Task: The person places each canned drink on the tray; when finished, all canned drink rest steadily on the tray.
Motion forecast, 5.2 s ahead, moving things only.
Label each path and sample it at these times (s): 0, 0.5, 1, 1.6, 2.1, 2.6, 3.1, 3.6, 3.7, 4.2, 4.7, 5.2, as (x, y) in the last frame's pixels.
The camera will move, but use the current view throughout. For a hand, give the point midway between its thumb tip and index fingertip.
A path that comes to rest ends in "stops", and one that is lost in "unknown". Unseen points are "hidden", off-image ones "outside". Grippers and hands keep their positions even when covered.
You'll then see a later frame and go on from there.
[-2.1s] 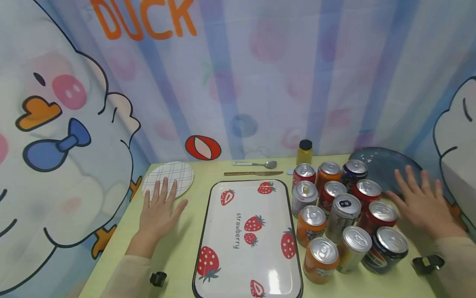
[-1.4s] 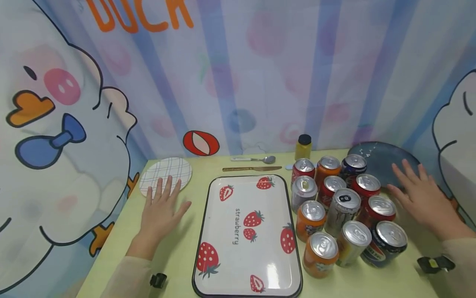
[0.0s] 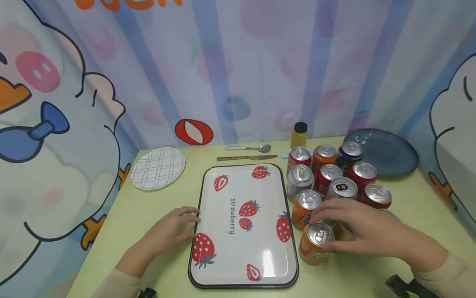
orange Fanta can: (316, 243) (317, 243) (306, 239) (250, 211) (223, 180) (219, 174) stops
slim silver, yellow and green can: (348, 233) (348, 233) (348, 233) (348, 233) (348, 233) (348, 233) (348, 233) (348, 233) (348, 233) (348, 233) (345, 229) (328, 239)
right hand: (310, 230) (312, 232) (302, 230) (249, 203) (221, 171) (217, 165) (222, 171) (255, 201) (267, 204) (320, 215) (337, 219) (321, 226)

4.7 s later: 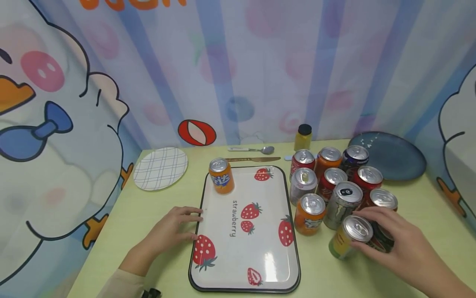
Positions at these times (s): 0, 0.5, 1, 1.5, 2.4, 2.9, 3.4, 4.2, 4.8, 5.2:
slim silver, yellow and green can: (350, 237) (331, 247) (264, 216) (224, 200) (217, 194) stops
dark Pepsi can: (382, 237) (382, 237) (382, 237) (382, 237) (382, 237) (382, 237) (382, 237) (385, 238) (361, 248) (308, 249)
right hand: (341, 225) (324, 231) (261, 203) (221, 187) (238, 201) (303, 225) (370, 219) (373, 225) (349, 231) (302, 236)

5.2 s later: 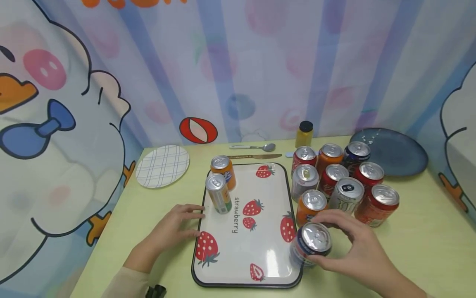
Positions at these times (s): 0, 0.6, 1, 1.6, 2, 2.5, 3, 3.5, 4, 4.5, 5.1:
dark Pepsi can: (310, 244) (235, 223) (221, 220) stops
orange Fanta can: (311, 207) (311, 207) (311, 207) (311, 207) (311, 207) (311, 207) (313, 210) (305, 214) (252, 243) (222, 253) (221, 255)
right hand: (304, 232) (231, 214) (217, 210) (229, 212) (270, 208) (301, 199) (307, 201) (298, 207) (248, 236) (217, 244) (231, 239)

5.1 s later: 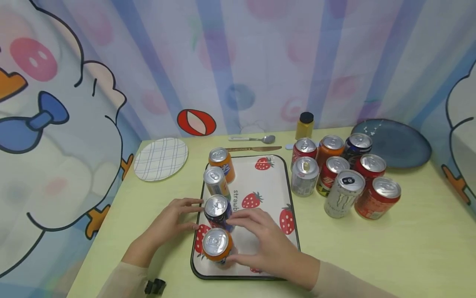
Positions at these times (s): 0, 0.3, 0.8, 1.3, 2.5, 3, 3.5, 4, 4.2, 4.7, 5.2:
white Monster can: (344, 194) (344, 194) (344, 194) (346, 198) (251, 170) (246, 166) stops
red cola can: (378, 199) (378, 199) (378, 199) (378, 199) (378, 199) (378, 199) (378, 199) (378, 199) (378, 199) (382, 205) (334, 205)
right hand: (229, 233) (271, 210) (329, 183) (337, 182) (249, 155) (243, 151) (273, 170) (351, 184) (366, 186) (366, 189) (322, 192)

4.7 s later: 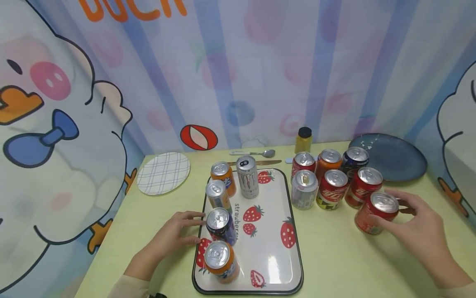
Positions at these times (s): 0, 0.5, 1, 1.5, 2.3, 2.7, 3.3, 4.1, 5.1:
red cola can: (376, 213) (331, 213) (266, 203) (247, 202) (246, 197) stops
red Coca-Cola can: (363, 187) (363, 187) (363, 187) (363, 187) (363, 187) (363, 187) (363, 186) (333, 205) (251, 225)
right hand: (365, 199) (322, 203) (261, 192) (243, 191) (285, 191) (334, 182) (357, 176) (324, 196) (246, 215)

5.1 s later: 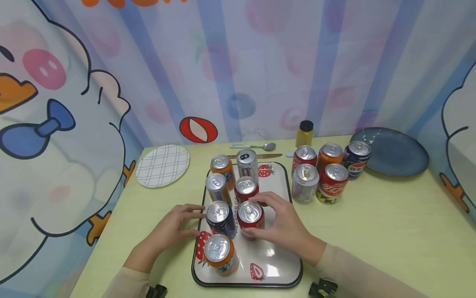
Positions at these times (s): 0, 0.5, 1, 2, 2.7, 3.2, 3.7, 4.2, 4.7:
red and yellow Coca-Cola can: (332, 183) (332, 183) (332, 183) (314, 211) (256, 255) stops
right hand: (246, 210) (274, 202) (325, 175) (308, 203) (254, 246) (258, 241) (300, 193) (306, 176) (302, 175)

